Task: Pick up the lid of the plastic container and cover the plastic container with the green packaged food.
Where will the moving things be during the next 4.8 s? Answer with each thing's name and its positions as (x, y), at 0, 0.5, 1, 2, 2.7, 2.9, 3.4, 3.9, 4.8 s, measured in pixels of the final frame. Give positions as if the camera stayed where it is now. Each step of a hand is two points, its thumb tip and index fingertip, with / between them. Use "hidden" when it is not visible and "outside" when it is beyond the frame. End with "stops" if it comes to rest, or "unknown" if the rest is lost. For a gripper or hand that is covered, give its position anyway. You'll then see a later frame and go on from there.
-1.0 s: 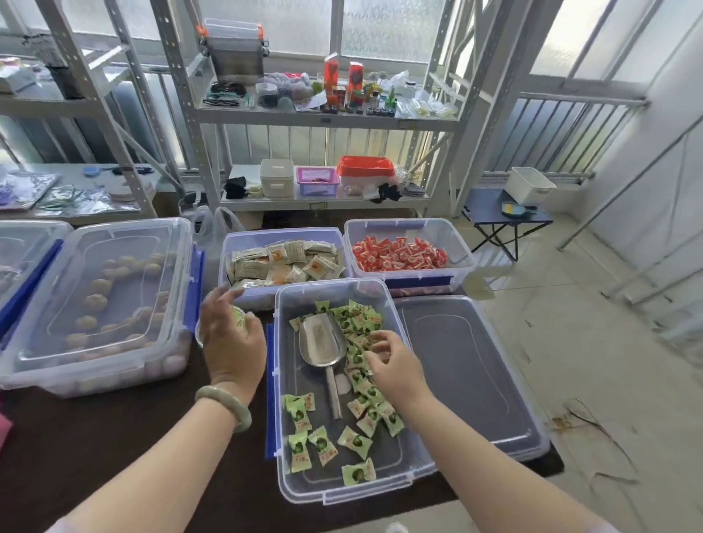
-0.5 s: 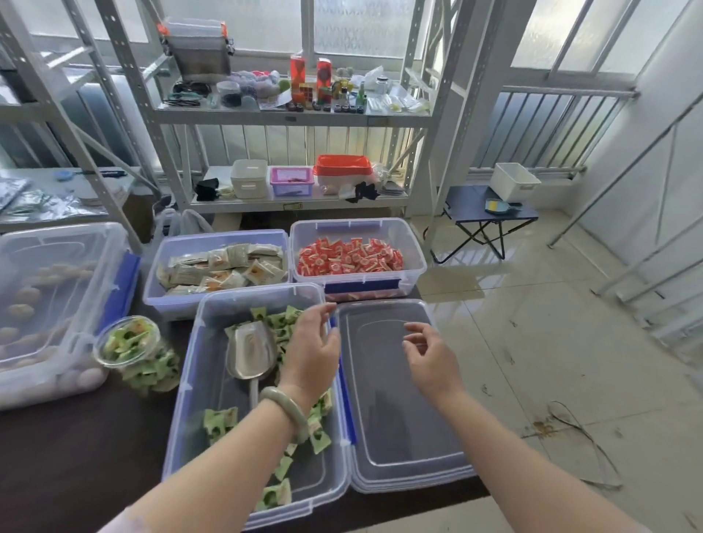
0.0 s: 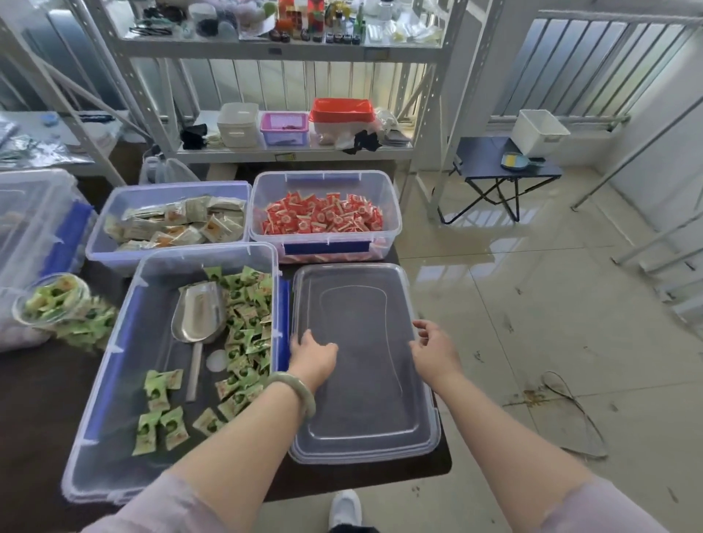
clear plastic container lid: (360, 358) (365, 355) (389, 366) (166, 363) (162, 372) (168, 370) (175, 367) stops
left hand: (330, 343)/(304, 329) (329, 348)/(299, 337) (353, 352)/(328, 327) (127, 347)/(118, 343) (115, 354)/(116, 350) (119, 354)/(118, 345) (124, 353)/(104, 340) (128, 353)/(103, 352) (128, 351)/(109, 345)
right hand: (411, 342)/(413, 323) (409, 351)/(412, 337) (447, 336)/(453, 347) (254, 314)/(274, 322) (242, 327)/(267, 324) (242, 325)/(274, 314) (245, 328)/(286, 312) (243, 323)/(300, 325) (245, 328)/(280, 318)

